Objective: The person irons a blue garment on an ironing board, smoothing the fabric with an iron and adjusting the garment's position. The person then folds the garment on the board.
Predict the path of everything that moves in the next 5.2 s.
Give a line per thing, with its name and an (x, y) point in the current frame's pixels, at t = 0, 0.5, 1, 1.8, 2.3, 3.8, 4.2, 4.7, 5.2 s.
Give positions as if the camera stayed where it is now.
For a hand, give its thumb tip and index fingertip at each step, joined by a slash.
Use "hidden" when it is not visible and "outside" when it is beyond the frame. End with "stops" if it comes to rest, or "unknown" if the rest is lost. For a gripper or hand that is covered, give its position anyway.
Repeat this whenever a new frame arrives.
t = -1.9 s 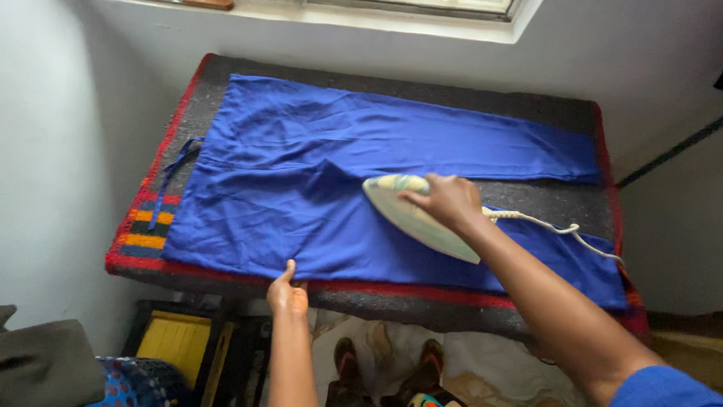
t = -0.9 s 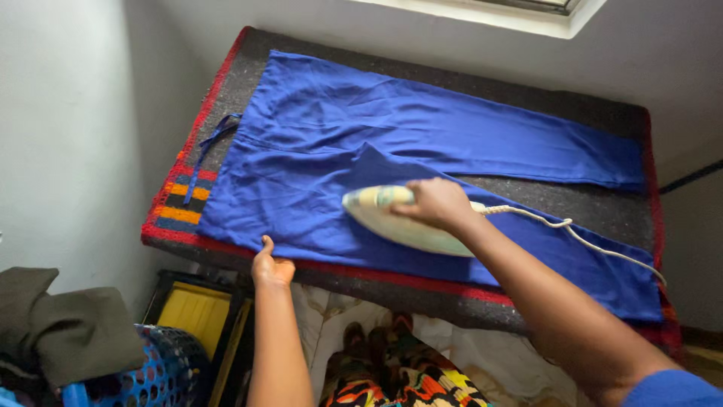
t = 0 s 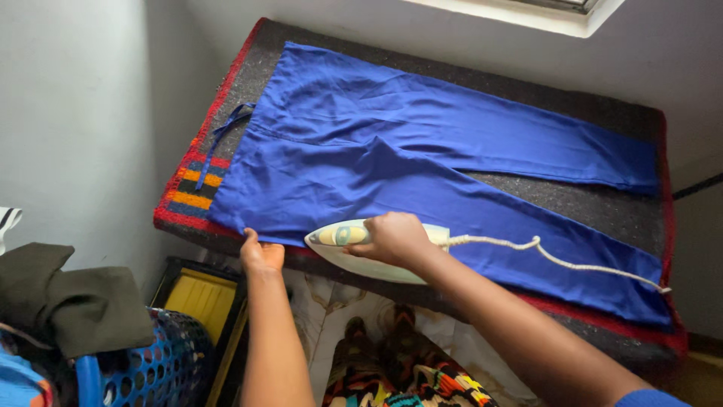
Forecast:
white and pale green iron: (375, 249) (454, 263) (549, 265) (440, 221) (444, 224) (480, 207) (480, 208) (467, 202) (415, 172)
blue drawstring trousers: (387, 155) (395, 154) (409, 153) (409, 153) (409, 153) (410, 162) (411, 166) (406, 170) (376, 164)
left hand: (247, 224)/(258, 213) (249, 227)/(259, 216) (259, 226)/(246, 224) (384, 234)/(349, 201) (370, 233)/(348, 203) (396, 163)/(402, 154) (405, 173)/(397, 164) (394, 170)/(398, 161) (356, 165)/(345, 161)
right hand: (345, 252)/(375, 238) (435, 264)/(457, 250) (537, 243)/(553, 250) (417, 216)/(441, 208) (419, 213)/(446, 210) (465, 192)/(491, 187) (466, 205)/(492, 195) (454, 199)/(480, 189) (402, 146)/(426, 162)

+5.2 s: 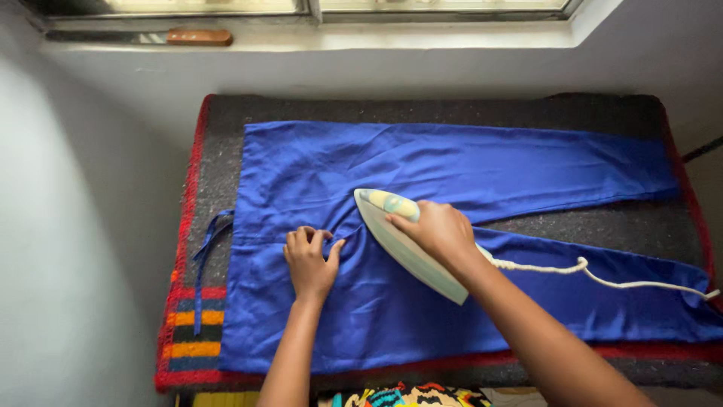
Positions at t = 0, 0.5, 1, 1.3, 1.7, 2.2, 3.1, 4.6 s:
white and pale green iron: (409, 240) (463, 243) (533, 292) (537, 229) (450, 205) (446, 205) (391, 181) (374, 153)
blue drawstring trousers: (364, 240) (381, 230) (405, 227) (412, 238) (401, 245) (399, 253) (391, 237) (391, 237)
left hand: (340, 241)/(327, 239) (332, 242)/(321, 241) (367, 223)/(358, 216) (394, 255)/(400, 240) (391, 274)/(389, 252) (387, 280)/(384, 256) (335, 216)/(280, 192) (348, 209)/(302, 183)
right hand: (389, 218)/(417, 221) (446, 214)/(470, 231) (521, 272)/(536, 270) (523, 218)/(542, 208) (435, 213)/(451, 193) (440, 218)/(448, 197) (374, 186)/(393, 170) (343, 144)/(377, 138)

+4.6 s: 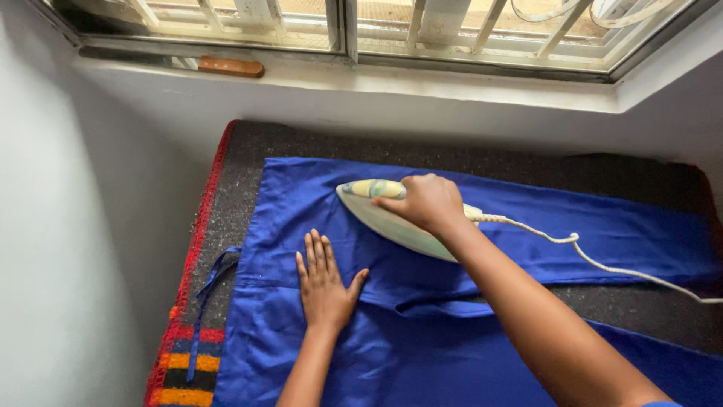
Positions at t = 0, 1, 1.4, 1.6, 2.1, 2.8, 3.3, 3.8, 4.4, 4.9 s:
white and pale green iron: (403, 215) (329, 189) (355, 211) (364, 207) (336, 185) (442, 196) (449, 197) (392, 190) (387, 186) (421, 187)
left hand: (367, 268)/(320, 235) (358, 266)/(314, 237) (262, 203)/(244, 204) (257, 203)/(248, 208) (257, 206)/(249, 208) (271, 176)/(259, 188) (272, 180)/(261, 191) (271, 180)/(259, 190) stops
right hand: (371, 204)/(407, 197) (291, 168)/(331, 171) (325, 191)/(362, 192) (333, 184)/(370, 190) (303, 158)/(339, 165) (421, 175)/(454, 174) (430, 192)/(456, 182) (365, 185)/(394, 174) (364, 189)/(389, 175) (395, 167)/(430, 165)

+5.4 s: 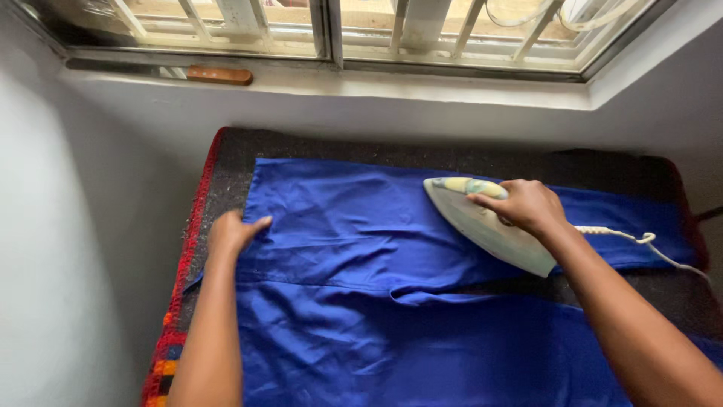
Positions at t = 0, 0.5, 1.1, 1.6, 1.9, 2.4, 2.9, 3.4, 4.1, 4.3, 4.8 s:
white and pale green iron: (488, 222) (376, 251) (349, 259) (317, 257) (314, 257) (351, 246) (269, 225) (285, 224) (330, 222) (371, 251) (423, 230)
blue drawstring trousers: (407, 286) (401, 296) (387, 305) (349, 338) (353, 354) (353, 354) (316, 292) (355, 282) (397, 281) (406, 287) (399, 286)
left hand: (269, 222)/(245, 224) (247, 235)/(240, 242) (242, 234)/(241, 237) (216, 263)/(212, 267) (247, 311)/(223, 311) (251, 286)/(235, 291) (253, 281)/(240, 279) (251, 282)/(239, 285) (257, 280)/(245, 283) (256, 282)/(243, 285) (327, 287)/(316, 269)
right hand: (471, 201)/(500, 213) (352, 259)/(379, 236) (321, 264)/(354, 244) (282, 262)/(319, 238) (286, 264)/(324, 242) (323, 247)/(355, 225) (239, 218)/(279, 203) (262, 230)/(290, 207) (309, 221)/(339, 213) (355, 262)/(370, 237) (404, 222)/(436, 221)

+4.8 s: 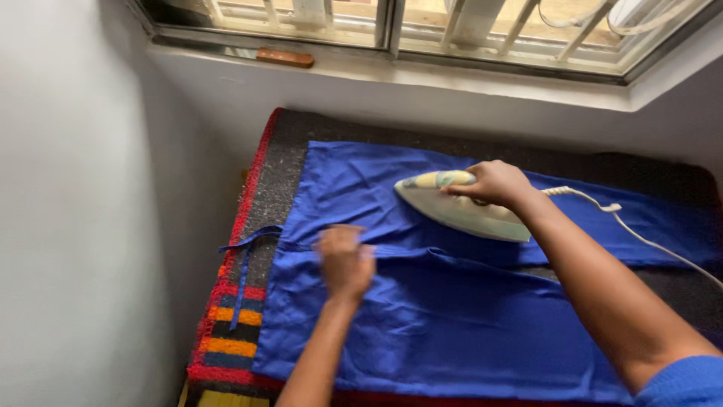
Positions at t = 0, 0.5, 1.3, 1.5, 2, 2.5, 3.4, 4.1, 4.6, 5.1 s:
white and pale green iron: (461, 203) (481, 227) (463, 232) (506, 226) (503, 220) (475, 201) (379, 229) (413, 224) (358, 174) (390, 181)
blue drawstring trousers: (435, 254) (448, 274) (437, 272) (435, 269) (438, 272) (439, 278) (436, 277) (443, 272) (434, 263) (434, 263)
left hand: (371, 248)/(362, 230) (430, 293)/(434, 289) (416, 286)/(413, 266) (364, 234)/(353, 222) (306, 188)/(291, 185) (300, 188)/(290, 188) (288, 190)/(297, 202) (303, 214)/(289, 210) (325, 209)/(297, 184) (324, 208)/(295, 184)
right hand: (445, 193)/(472, 197) (466, 225)/(483, 213) (442, 224)/(465, 217) (495, 208)/(516, 208) (490, 215)/(505, 209) (455, 194)/(479, 192) (355, 237)/(381, 220) (391, 224)/(418, 211) (335, 156)/(368, 161) (368, 158)/(400, 164)

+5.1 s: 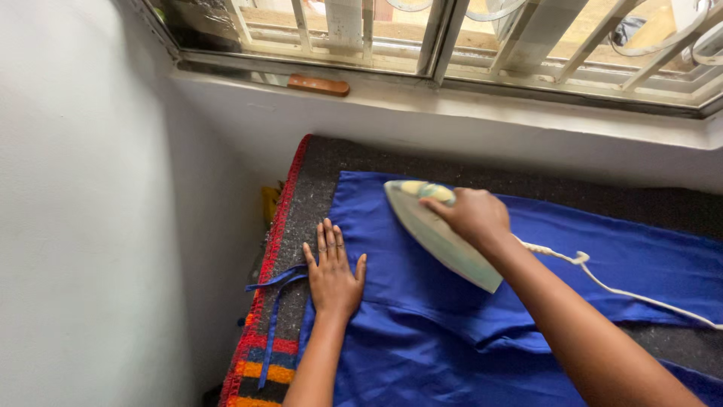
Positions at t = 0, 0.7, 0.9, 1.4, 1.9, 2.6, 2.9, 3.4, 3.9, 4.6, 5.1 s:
white and pale green iron: (443, 230) (454, 216) (492, 235) outside outside (427, 370) (404, 387) outside outside outside outside
blue drawstring trousers: (488, 328) (488, 328) (488, 328) (514, 347) (523, 347) (504, 345) (510, 368) (512, 360) (498, 324) (511, 331) (530, 373)
left hand: (364, 254)/(333, 225) (363, 253)/(332, 224) (361, 250)/(329, 220) (475, 338)/(496, 320) (432, 275)/(425, 263) (300, 370)/(287, 374) (302, 376)/(291, 378) (298, 403)/(287, 395) (277, 385)/(267, 383) (274, 392)/(268, 389) outside
right hand: (419, 203)/(453, 207) (433, 185)/(469, 201) (476, 200)/(506, 220) (643, 406)/(653, 390) outside/(541, 402) (398, 368)/(431, 341) (374, 386)/(413, 368) outside outside outside outside

